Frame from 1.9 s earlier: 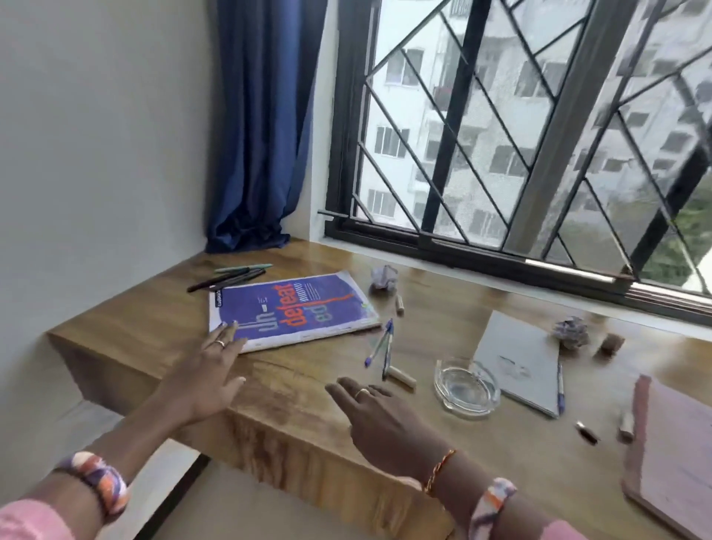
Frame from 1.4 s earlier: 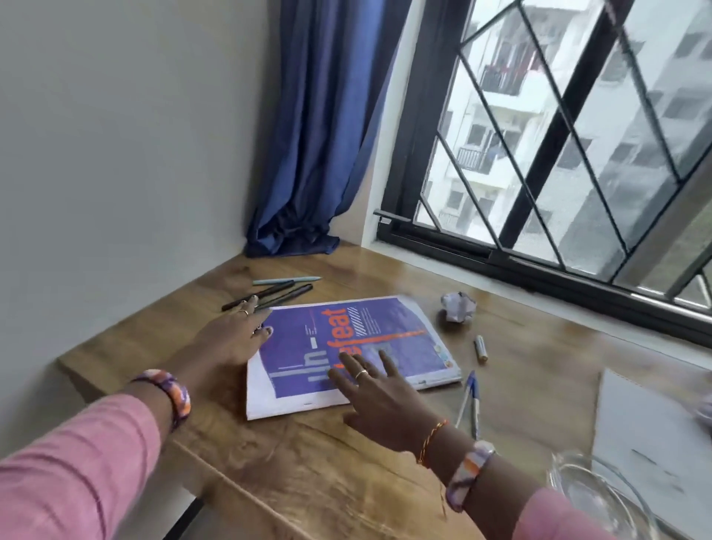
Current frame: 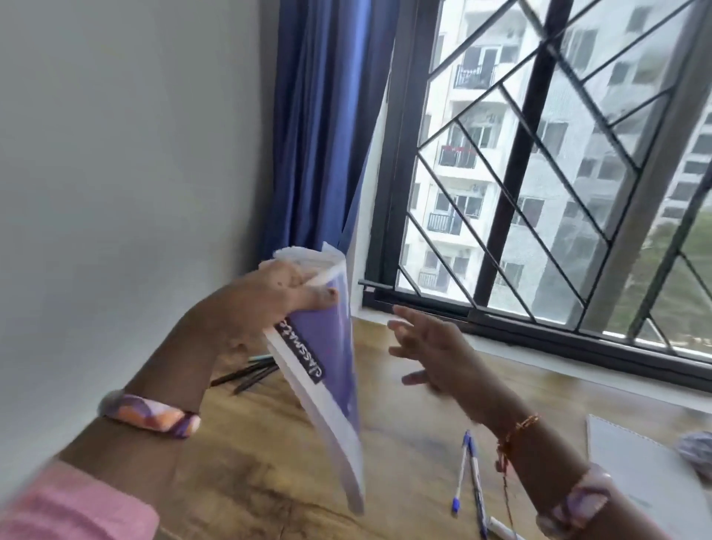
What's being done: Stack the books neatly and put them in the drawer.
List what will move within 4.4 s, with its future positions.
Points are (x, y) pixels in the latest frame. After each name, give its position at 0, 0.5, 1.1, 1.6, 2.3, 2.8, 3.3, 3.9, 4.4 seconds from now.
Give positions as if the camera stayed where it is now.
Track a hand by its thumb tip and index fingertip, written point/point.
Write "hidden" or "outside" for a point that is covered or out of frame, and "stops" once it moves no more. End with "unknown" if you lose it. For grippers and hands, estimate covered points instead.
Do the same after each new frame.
purple notebook: (323, 367) (354, 476) (351, 501) (463, 354) (348, 466) (356, 446) (360, 442) (335, 528) (335, 528)
left hand: (344, 294)/(331, 318) (362, 481)/(338, 487) (311, 464)/(306, 462) (347, 346)/(371, 335) (309, 443)/(297, 435) (324, 445)/(311, 410) (323, 444)/(317, 418) (613, 524)/(634, 518) outside
right hand: (390, 334)/(385, 302) (417, 407)/(413, 382) (365, 472)/(397, 463) unknown

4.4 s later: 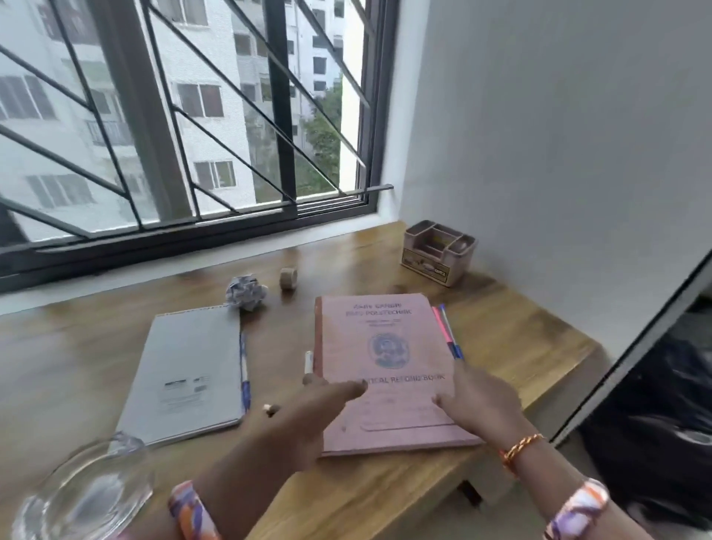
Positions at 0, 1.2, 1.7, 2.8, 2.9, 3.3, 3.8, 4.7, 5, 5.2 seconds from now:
pink record book: (389, 367) (177, 319) outside outside outside outside outside stops
grey spiral notepad: (187, 373) (187, 373) (187, 373) (187, 373) (187, 373) (187, 373) (187, 373) (123, 302) outside outside
left hand: (371, 382)/(337, 379) (59, 384)/(89, 361) outside outside outside outside outside (82, 305)/(80, 298) outside outside
right hand: (429, 390)/(447, 371) (265, 321)/(260, 321) outside outside outside outside outside/(23, 431) (227, 403)/(236, 373) (12, 389)/(21, 378) outside

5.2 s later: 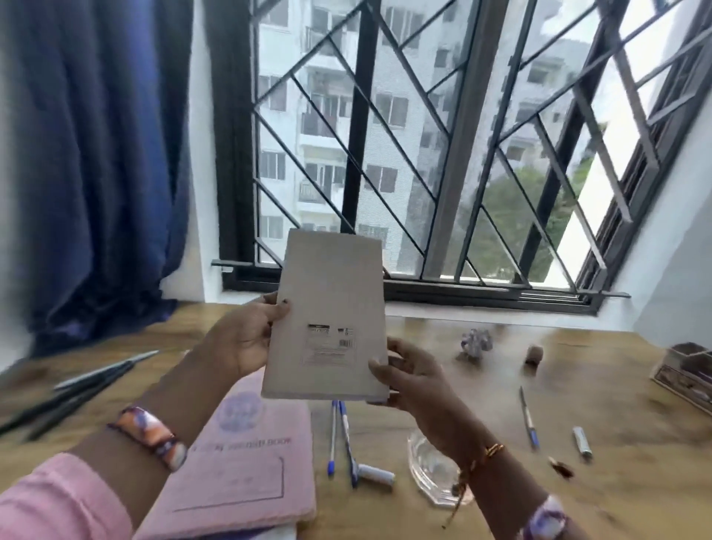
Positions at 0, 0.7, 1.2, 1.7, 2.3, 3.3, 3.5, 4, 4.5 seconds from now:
purple notebook: (273, 533) (273, 533) (273, 533) (273, 533) (246, 534) outside outside outside outside
pink record book: (239, 451) (239, 451) (239, 451) (239, 451) (227, 485) outside outside outside outside
grey spiral notepad: (329, 317) (211, 402) (205, 411) (200, 415) (191, 403) outside outside outside (707, 480)
left hand: (294, 308)/(298, 299) (155, 417)/(132, 412) (139, 464)/(134, 428) (143, 457)/(130, 428) (162, 423)/(173, 427) outside outside (656, 469)/(628, 458) (657, 486)/(643, 485)
right hand: (372, 361)/(361, 347) (240, 439)/(230, 418) (239, 449)/(234, 438) (239, 463)/(273, 441) (270, 443)/(279, 463) outside outside outside outside

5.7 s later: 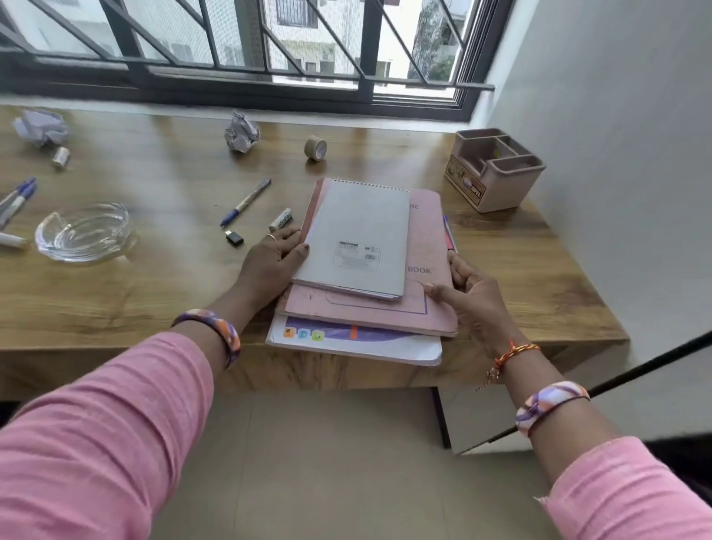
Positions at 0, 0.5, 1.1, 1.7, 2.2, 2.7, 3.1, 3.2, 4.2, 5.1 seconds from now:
purple notebook: (354, 341) (357, 342) (357, 342) (357, 342) (357, 342) (357, 342) (357, 342) (357, 342) (357, 342) (322, 465)
pink record book: (373, 308) (373, 308) (373, 308) (373, 308) (373, 308) (373, 308) (373, 308) (373, 308) (373, 308) (337, 419)
grey spiral notepad: (356, 238) (355, 241) (355, 241) (355, 241) (355, 241) (355, 241) (355, 241) (355, 241) (355, 241) (322, 315)
wooden desk drawer: (311, 370) (311, 370) (349, 358) (356, 433) outside outside outside outside outside outside
left hand: (304, 243)/(303, 230) (239, 412)/(240, 370) (211, 510)/(221, 452) (257, 484)/(240, 462) outside outside outside outside (273, 400)/(293, 413) (249, 490)/(258, 475)
right hand: (425, 290)/(438, 246) (371, 402)/(386, 385) (393, 379)/(350, 376) (396, 472)/(421, 474) outside outside outside outside (384, 530)/(366, 536) (411, 391)/(389, 383)

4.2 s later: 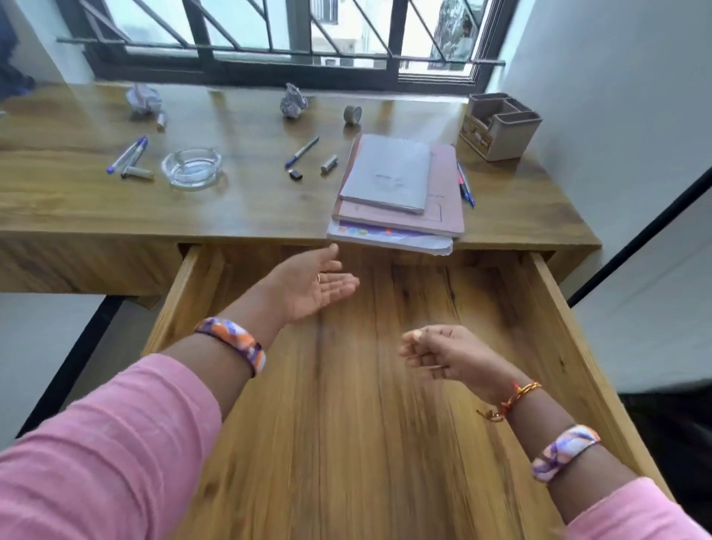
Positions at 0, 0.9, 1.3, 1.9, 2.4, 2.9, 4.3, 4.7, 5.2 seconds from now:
purple notebook: (389, 237) (370, 303) (321, 422) (267, 480) (232, 440) (226, 430) (239, 430) stops
pink record book: (400, 215) (380, 275) (333, 381) (279, 442) (253, 403) (258, 368) (249, 387) stops
grey spiral notepad: (388, 173) (369, 214) (313, 293) (238, 371) (201, 345) (185, 324) (65, 397) stops
wooden desk drawer: (373, 412) (373, 412) (373, 412) (373, 412) (373, 412) (373, 412) (373, 412) (366, 425) (362, 379)
left hand: (341, 249)/(351, 269) (325, 309)/(329, 304) (228, 301)/(267, 322) (201, 361)/(196, 362) (156, 382)/(146, 381) (157, 379)/(148, 380) outside/(282, 519) outside (314, 471)/(320, 445)
right hand: (412, 337)/(400, 345) (431, 250)/(415, 260) (364, 391)/(369, 363) (304, 436)/(310, 421) (257, 444)/(297, 355) (281, 397)/(239, 363) (306, 472)/(291, 439) outside/(370, 524) (380, 477)/(367, 437)

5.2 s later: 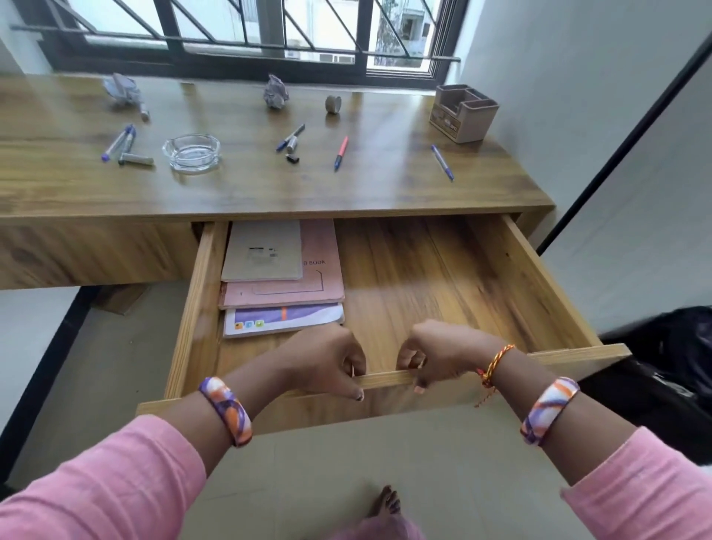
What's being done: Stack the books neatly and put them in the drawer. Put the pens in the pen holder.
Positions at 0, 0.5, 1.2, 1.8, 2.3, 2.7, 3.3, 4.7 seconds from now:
wooden desk drawer: (378, 328) (371, 283) (370, 245) (359, 230) (378, 226) (378, 226) hidden hidden
red pen with blue tip: (340, 154) (340, 154) (340, 154) (340, 154) (340, 154) (340, 154) (468, 64) (474, 109)
blue ballpoint pen: (443, 161) (443, 161) (443, 161) (443, 161) (443, 161) (443, 161) (482, 89) (506, 64)
left hand: (363, 390)/(361, 374) (350, 303)/(343, 247) (330, 234)/(321, 210) (316, 245)/(319, 222) (333, 202)/(334, 206) (350, 156)/(333, 153) (462, 58)/(460, 60) (467, 82)/(456, 107)
right hand: (414, 390)/(396, 367) (402, 293)/(377, 277) (396, 240)/(370, 207) (372, 216)/(356, 207) (366, 219)/(356, 215) (403, 187)/(400, 173) (490, 101)/(483, 98) (507, 68)/(496, 65)

